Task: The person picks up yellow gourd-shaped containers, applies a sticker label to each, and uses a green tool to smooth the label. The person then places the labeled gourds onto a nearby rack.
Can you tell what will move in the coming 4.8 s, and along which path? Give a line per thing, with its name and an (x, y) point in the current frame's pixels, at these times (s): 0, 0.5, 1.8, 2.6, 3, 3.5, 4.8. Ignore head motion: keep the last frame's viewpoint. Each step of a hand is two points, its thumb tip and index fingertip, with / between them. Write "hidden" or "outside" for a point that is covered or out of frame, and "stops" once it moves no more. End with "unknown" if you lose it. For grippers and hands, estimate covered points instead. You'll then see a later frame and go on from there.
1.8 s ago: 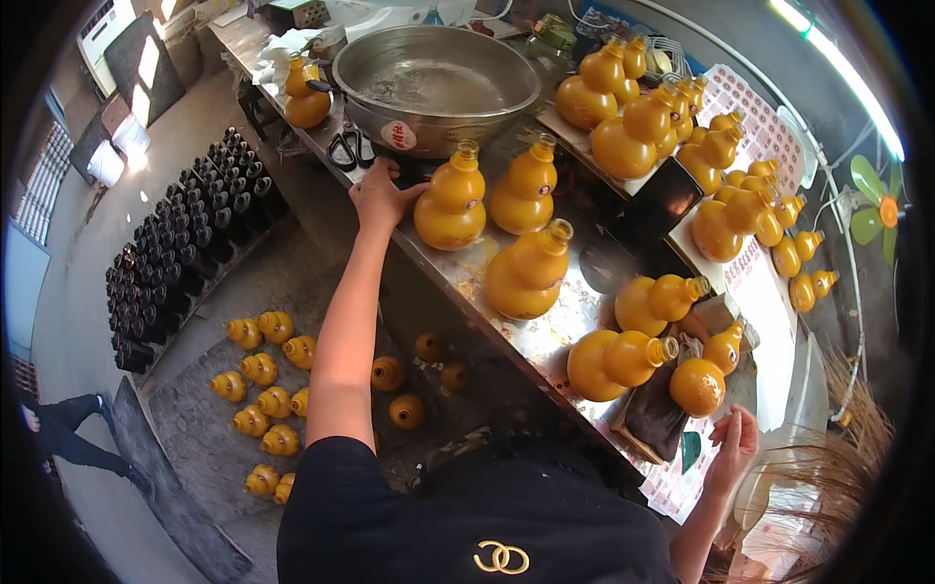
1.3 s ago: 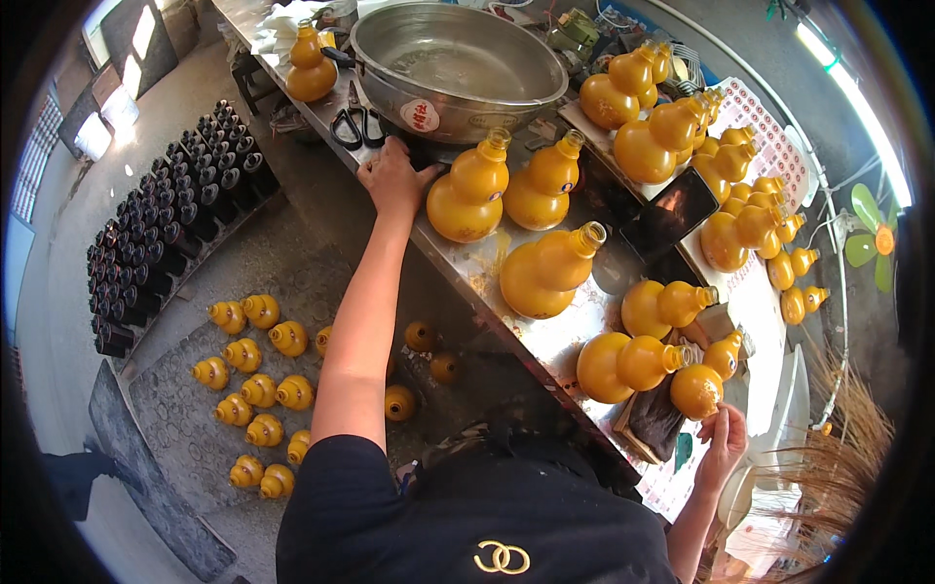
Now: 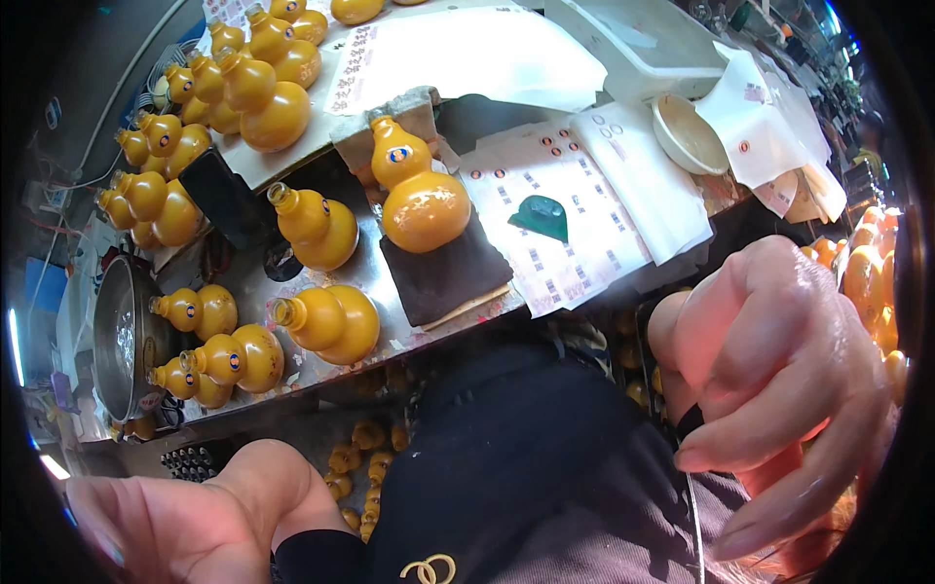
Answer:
yellow gourd-shaped bottle: (330, 323) (330, 323) (334, 319) (269, 345) (354, 184) (652, 197) hidden
yellow gourd-shaped bottle: (266, 105) (266, 105) (266, 105) (226, 59) (454, 124) (843, 485) hidden
right hand: (754, 565)/(752, 533) (741, 438)/(757, 418) (413, 63)/(401, 39) (213, 59)/(229, 57) unknown

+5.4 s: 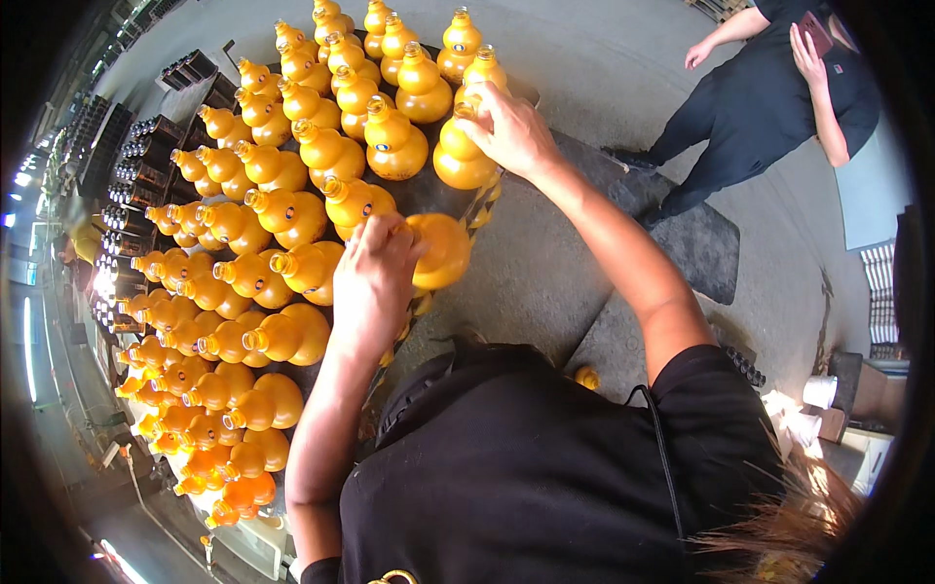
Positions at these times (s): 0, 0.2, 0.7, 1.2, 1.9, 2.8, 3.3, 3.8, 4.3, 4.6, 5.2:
yellow gourd-shaped bottle: (431, 251) (442, 218) (432, 214) (421, 212) (423, 205) stops
yellow gourd-shaped bottle: hidden hidden hidden hidden hidden outside outside outside (334, 580) (306, 517) (332, 381)
yellow gourd-shaped bottle: outside outside outside outside outside outside (390, 583) (409, 577) (330, 522) (374, 393) (379, 273)
yellow gourd-shaped bottle: (359, 207) (359, 207) (362, 213) (361, 204) (344, 241) stops
left hand: (412, 256)/(415, 244) (428, 216)/(426, 207) (348, 183)/(331, 163) (340, 185)/(330, 167) (251, 328)/(226, 312) outside outside outside outside (298, 544)/(294, 544) (328, 402)/(319, 392)
right hand: (463, 123)/(473, 93) (481, 130)/(486, 97) (421, 211)/(416, 171) (407, 197)/(409, 170) (326, 278)/(301, 234) (321, 531)/(313, 532) outside outside (329, 535)/(331, 529) (364, 390)/(374, 382) (369, 259)/(372, 251)

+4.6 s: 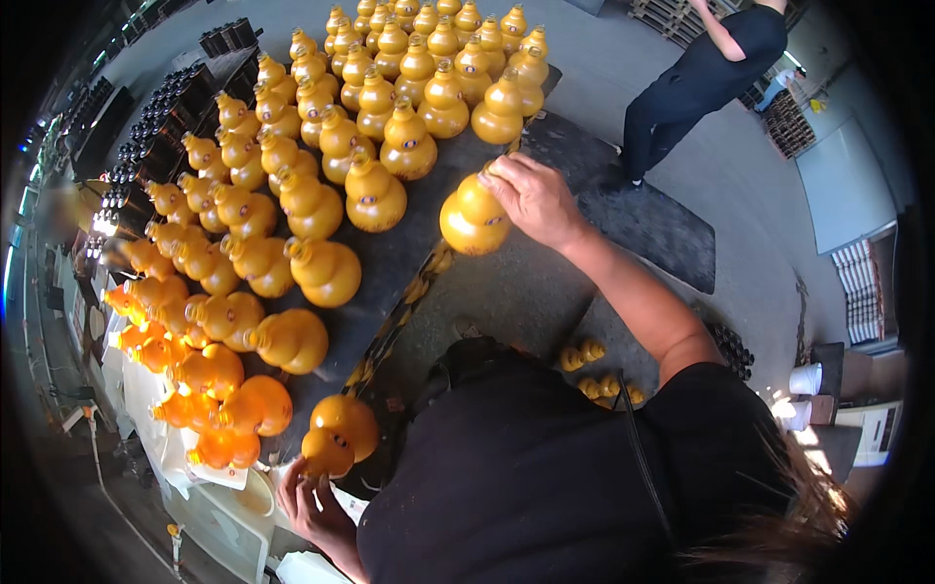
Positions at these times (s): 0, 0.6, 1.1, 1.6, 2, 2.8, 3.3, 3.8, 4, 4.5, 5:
yellow gourd-shaped bottle: (339, 434) (437, 197) (442, 177) (434, 197) (431, 205) (429, 205) (438, 191) (438, 191) (438, 191) hidden hidden
yellow gourd-shaped bottle: (475, 215) (466, 148) (466, 143) (466, 143) (466, 143) (466, 143) (466, 143) (466, 143) (466, 143) hidden hidden
yellow gourd-shaped bottle: (324, 270) (324, 270) (324, 270) (357, 235) (316, 272) (316, 272) (316, 272) (316, 272) (316, 272) (316, 272) hidden
yellow gourd-shaped bottle: (289, 340) (289, 340) (289, 340) (289, 340) (289, 340) (327, 290) (299, 343) (283, 328) (284, 333) (284, 333) hidden
left hand: (320, 479)/(315, 477) (426, 223)/(423, 207) (434, 181)/(410, 168) (356, 181)/(344, 164) (330, 200)/(295, 171) (307, 244)/(286, 248) (272, 332)/(251, 336) (259, 310)/(246, 324) (269, 319)/(231, 328) outside outside
right hand: (485, 182)/(493, 179) (469, 124)/(472, 118) (465, 169)/(454, 140) (434, 190)/(429, 172) (437, 188)/(425, 161) (422, 222)/(393, 183) (368, 283)/(338, 267) (387, 276)/(362, 264) (383, 304)/(357, 295) (348, 508)/(336, 513) outside

